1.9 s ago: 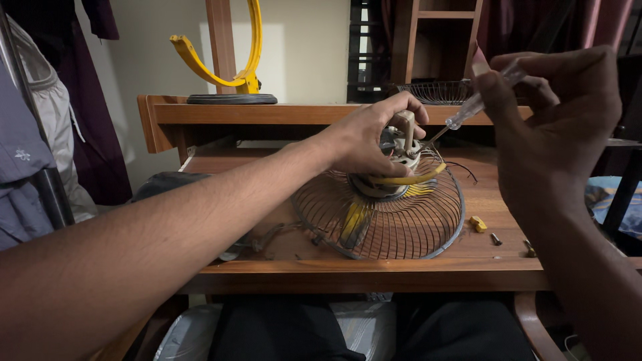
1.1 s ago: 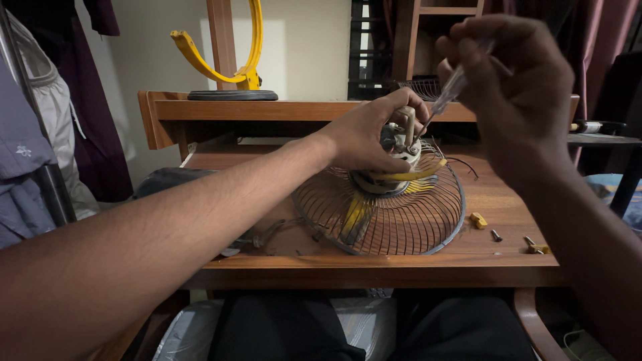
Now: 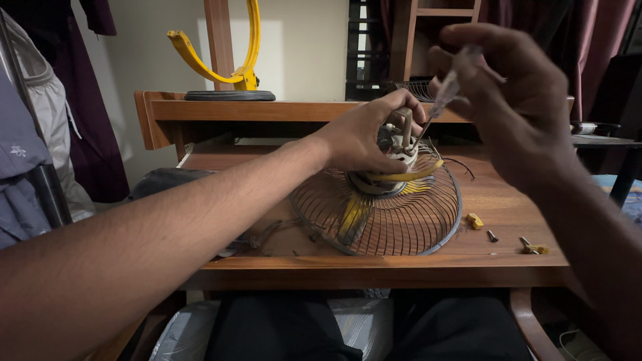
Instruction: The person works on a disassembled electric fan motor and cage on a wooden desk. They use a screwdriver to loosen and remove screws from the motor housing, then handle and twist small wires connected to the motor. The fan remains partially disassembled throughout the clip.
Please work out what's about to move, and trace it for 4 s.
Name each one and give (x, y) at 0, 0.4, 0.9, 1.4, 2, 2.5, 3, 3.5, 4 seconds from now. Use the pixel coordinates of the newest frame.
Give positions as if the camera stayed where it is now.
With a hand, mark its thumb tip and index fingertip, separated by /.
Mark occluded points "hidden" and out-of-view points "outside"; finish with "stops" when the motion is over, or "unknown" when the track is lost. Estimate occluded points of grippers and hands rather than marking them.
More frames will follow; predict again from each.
clear-handled screwdriver: (444, 97) (438, 99) (437, 95) (447, 91) (473, 88) (518, 142) (498, 185) (497, 202) hidden
yellow-sleeved wire bundle: (423, 171) (423, 171) (423, 171) (423, 171) (423, 171) (423, 171) (428, 179) (413, 199) (397, 190)
left hand: (408, 175)/(421, 120) (409, 175)/(419, 121) (409, 173)/(420, 120) (408, 173)/(420, 121) (404, 175)/(414, 125) (432, 146)/(428, 78) (436, 185)/(431, 176) (413, 210)/(407, 202) (395, 208)/(391, 208)
right hand: (466, 68)/(454, 41) (462, 84)/(442, 47) (452, 83)/(436, 41) (454, 82)/(469, 26) (487, 74)/(524, 31) (540, 133)/(560, 122) (489, 179)/(514, 177) (486, 203)/(501, 199) (473, 210)/(484, 199)

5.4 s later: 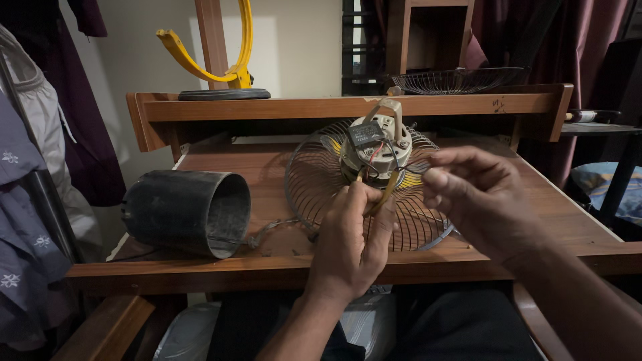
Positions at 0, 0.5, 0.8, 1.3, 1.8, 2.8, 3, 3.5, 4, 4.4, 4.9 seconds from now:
yellow-sleeved wire bundle: (391, 183) (393, 185) (393, 188) (421, 159) (415, 146) (401, 151) (411, 146) (415, 153) (415, 159) (412, 168) (407, 172)
left hand: (394, 201)/(388, 208) (394, 204)/(387, 212) (393, 204)/(393, 198) (421, 153)/(428, 159) (403, 145)/(412, 143) (396, 145)/(406, 143) (407, 150)/(419, 145) (410, 153)/(417, 143) (409, 158)/(415, 151) (404, 163)/(410, 153) (400, 167)/(406, 162)
right hand: (444, 179)/(435, 164) (449, 177)/(439, 182) (445, 208)/(441, 212) (453, 190)/(445, 195) (464, 171)/(455, 174) (446, 170)/(434, 185) (448, 142)/(422, 145) (432, 139)/(421, 126) (429, 140)/(418, 126) (441, 148)/(423, 144) (419, 216)/(432, 238)

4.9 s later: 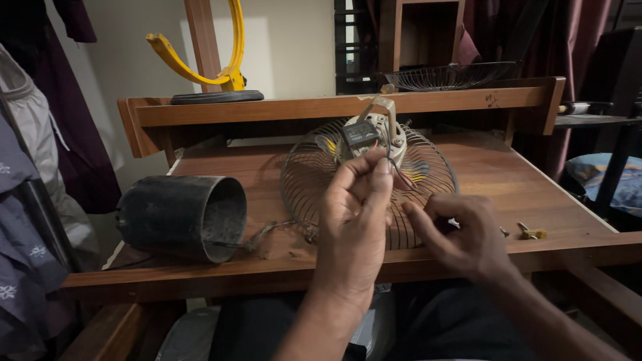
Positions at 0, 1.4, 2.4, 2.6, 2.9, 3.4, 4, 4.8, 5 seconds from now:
yellow-sleeved wire bundle: (396, 168) (402, 174) (404, 173) (405, 173) (405, 177) (400, 185) (404, 184) (400, 191) (398, 191)
left hand: (388, 164)/(395, 158) (394, 173)/(403, 168) (397, 177)/(399, 157) (400, 176)/(403, 156) (393, 167)/(411, 163) (398, 164)/(415, 170) (405, 166)/(415, 176) (405, 166)/(417, 175) (403, 164)/(413, 183)
right hand: (411, 211)/(424, 233) (405, 216)/(417, 235) (421, 188)/(418, 196) (441, 137)/(418, 136) (424, 148)/(414, 119) (435, 165)/(415, 139) (438, 176)/(423, 163) (444, 172)/(426, 147) (441, 172)/(423, 150)

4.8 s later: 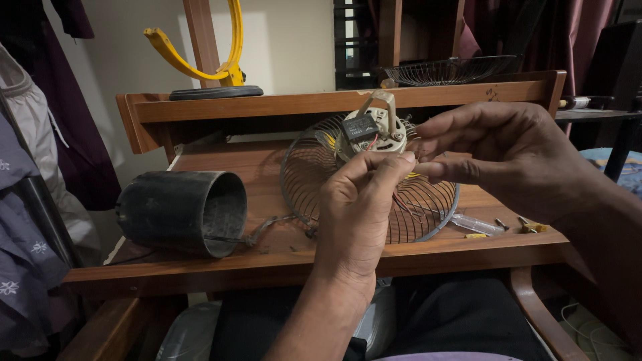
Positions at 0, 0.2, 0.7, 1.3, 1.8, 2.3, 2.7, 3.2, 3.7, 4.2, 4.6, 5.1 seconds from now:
yellow-sleeved wire bundle: (400, 185) (398, 185) (394, 190) (395, 192) (396, 193) (395, 195) (395, 195) stops
left hand: (405, 159)/(417, 168) (403, 157)/(413, 176) (398, 168)/(413, 181) (394, 165)/(412, 193) (396, 172)/(414, 194) (400, 178)/(414, 194) (399, 174)/(415, 185) (398, 175)/(408, 192) stops
right hand: (445, 165)/(426, 141) (441, 166)/(423, 143) (431, 175)/(415, 142) (436, 176)/(420, 143) (438, 177)/(425, 152) (435, 181)/(418, 152) (434, 183)/(417, 152) (431, 186)/(414, 154) (429, 186)/(415, 156) (426, 186)/(410, 158) (427, 186)/(412, 160) (431, 182)/(413, 146)

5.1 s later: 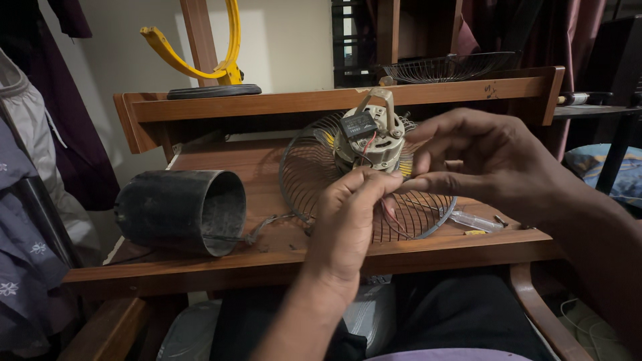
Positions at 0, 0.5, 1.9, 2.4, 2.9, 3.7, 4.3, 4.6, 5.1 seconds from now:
yellow-sleeved wire bundle: (389, 199) (401, 204) (397, 188) (381, 171) (387, 178) (389, 180) (377, 187) (389, 187) (383, 184)
left hand: (393, 174)/(401, 192) (400, 184)/(411, 194) (404, 184)/(407, 193) (395, 174)/(393, 181) (401, 175)/(402, 183) (396, 172)/(403, 187) (337, 139)/(399, 182) (397, 179)/(404, 187) (392, 179)/(397, 181)
right hand: (429, 181)/(410, 145) (434, 179)/(418, 144) (435, 183)/(416, 158) (416, 170)/(398, 160) (411, 160)/(392, 157) (430, 191)/(414, 185) (426, 191)/(414, 184) (427, 188)/(410, 185) (428, 186)/(415, 185)

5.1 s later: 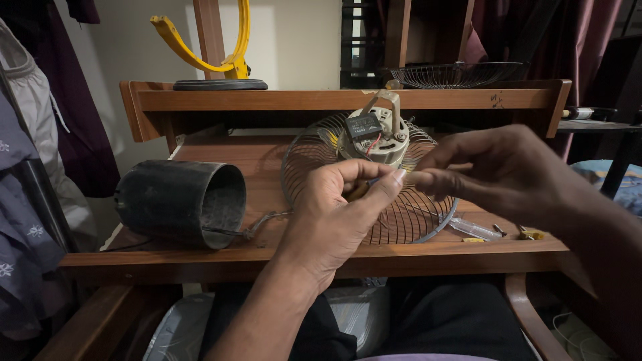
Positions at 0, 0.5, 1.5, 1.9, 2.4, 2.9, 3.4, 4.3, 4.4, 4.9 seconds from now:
yellow-sleeved wire bundle: (389, 183) (375, 173) (372, 170) (375, 170) (377, 168) (382, 162) (405, 162) (371, 145) (366, 146) (356, 152)
left hand: (399, 177)/(403, 180) (399, 171)/(400, 175) (399, 160)/(398, 164) (399, 163)/(404, 167) (400, 160)/(403, 164) (396, 146)/(408, 158) (401, 163)/(408, 149) (379, 133)/(371, 121) (374, 135)/(367, 126) (376, 129)/(366, 133)
right hand: (434, 187)/(421, 186) (438, 149)/(411, 182) (441, 139)/(415, 163) (418, 167)/(414, 167) (417, 132)/(424, 183) (423, 140)/(429, 172) (460, 148)/(435, 153) (418, 147)/(414, 116) (414, 148)/(407, 122) (420, 157)/(405, 127)

